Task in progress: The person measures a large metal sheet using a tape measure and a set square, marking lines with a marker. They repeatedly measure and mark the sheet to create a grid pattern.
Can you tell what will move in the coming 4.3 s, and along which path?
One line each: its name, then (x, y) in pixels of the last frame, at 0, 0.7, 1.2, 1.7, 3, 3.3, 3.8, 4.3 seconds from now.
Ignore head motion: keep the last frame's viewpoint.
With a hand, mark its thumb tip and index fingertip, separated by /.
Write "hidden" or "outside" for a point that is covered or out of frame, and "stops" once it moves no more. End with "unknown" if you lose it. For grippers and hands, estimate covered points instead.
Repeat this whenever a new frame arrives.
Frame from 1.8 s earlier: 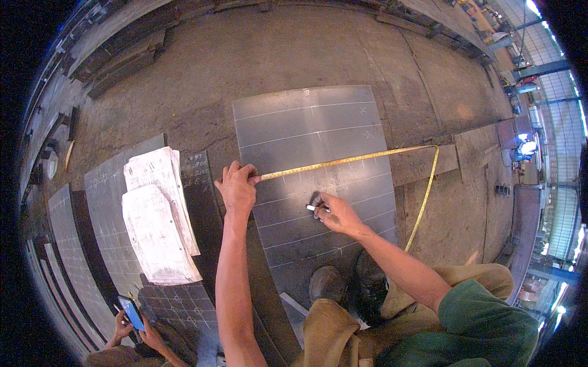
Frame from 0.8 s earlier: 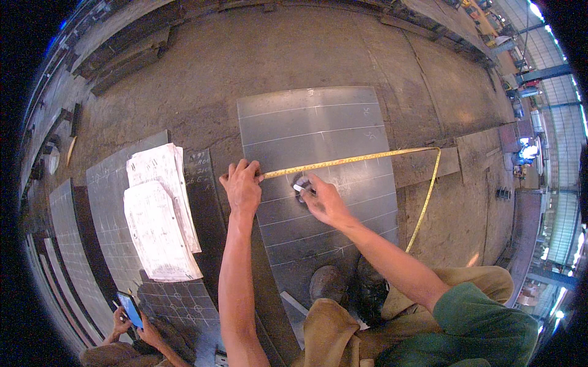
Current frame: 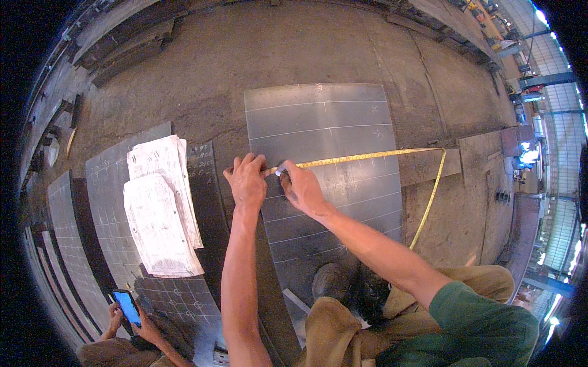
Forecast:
yellow tape measure: (375, 154) (376, 154) (377, 154) (375, 155) (379, 170) (375, 181) (374, 174) (386, 149)
white marker: (281, 171) (277, 173) (324, 222) hidden hidden hidden hidden hidden
left hand: (268, 171)/(261, 164) (264, 170)/(262, 165) (265, 170)/(263, 165) (264, 171)/(262, 166) (254, 236)/(252, 234) (277, 276)/(265, 275) (268, 268)/(265, 270) (260, 255)/(257, 257)
right hand: (284, 181)/(284, 170) (280, 183)/(281, 173) (328, 218)/(324, 215) (414, 201)/(412, 193) (411, 242)/(418, 237) (394, 266)/(404, 251) (383, 267)/(390, 246) (389, 241)/(403, 220)

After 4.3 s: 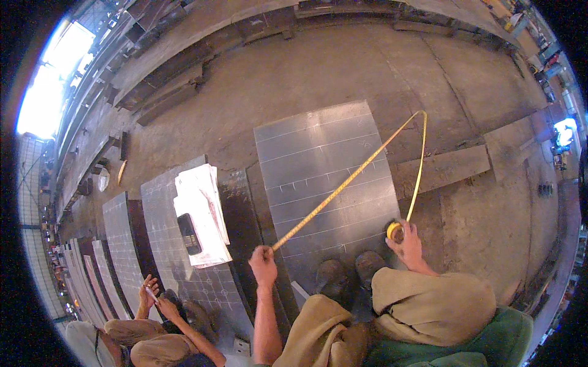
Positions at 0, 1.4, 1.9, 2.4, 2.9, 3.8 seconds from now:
yellow tape measure: (372, 157) (359, 136) (352, 138) (340, 139) (351, 136) (350, 135)
left hand: (271, 250)/(269, 251) (260, 164)/(258, 163) (264, 163)/(262, 162) (242, 171)/(238, 166) (214, 206)/(207, 197) (218, 211)/(209, 200)
right hand: (387, 241)/(402, 220) (379, 134)/(381, 127) (383, 132)/(384, 125) (383, 130)/(383, 121) stops

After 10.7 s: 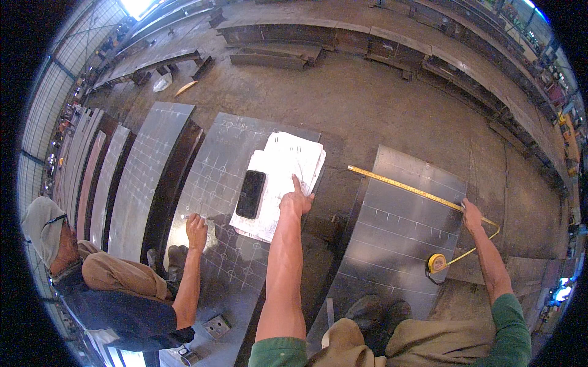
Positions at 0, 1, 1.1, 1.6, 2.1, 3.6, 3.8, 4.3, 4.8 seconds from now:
left hand: (311, 197)/(289, 175) (310, 200)/(287, 180) (310, 200)/(287, 180) (310, 200)/(287, 181) (298, 190)/(290, 175) (297, 194)/(294, 172) stops

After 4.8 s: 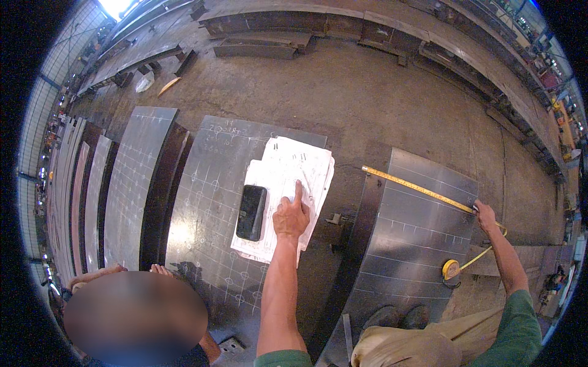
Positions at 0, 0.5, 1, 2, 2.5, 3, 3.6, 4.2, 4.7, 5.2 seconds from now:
yellow tape measure: (448, 201) (448, 201) (448, 201) (448, 199) (457, 204) (456, 209) (457, 198) (465, 194) stops
left hand: (302, 206)/(298, 182) (302, 207)/(296, 182) (302, 206)/(296, 181) (309, 205)/(302, 188) (411, 185)/(411, 180) (401, 194)/(398, 192) (400, 176)/(398, 173) (391, 164)/(389, 161) stops
right hand: (475, 210)/(477, 205) (473, 211)/(476, 204) (474, 211)/(476, 203) (475, 210)/(475, 204) (479, 215)/(480, 207) (481, 216)/(483, 212) (480, 208)/(483, 203) (474, 198)/(475, 197) stops

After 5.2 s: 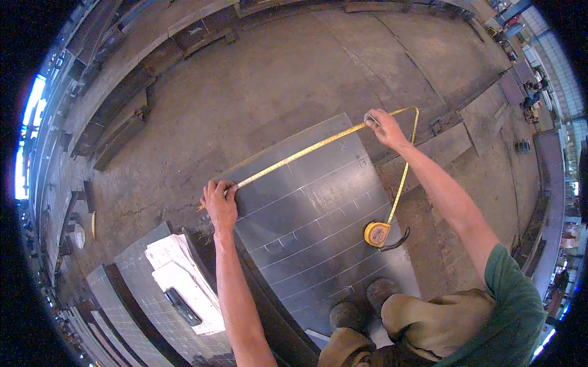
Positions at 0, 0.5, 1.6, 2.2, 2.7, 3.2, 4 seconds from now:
white marker: (372, 118) (373, 118) (376, 118) (319, 142) (303, 144) (269, 176) (266, 177)
right hand: (366, 123)/(367, 116) (368, 121)/(369, 118) (368, 119)/(372, 110) (316, 149)/(314, 140) (301, 152)/(302, 142) (265, 179)/(269, 176) (263, 181)/(265, 176)

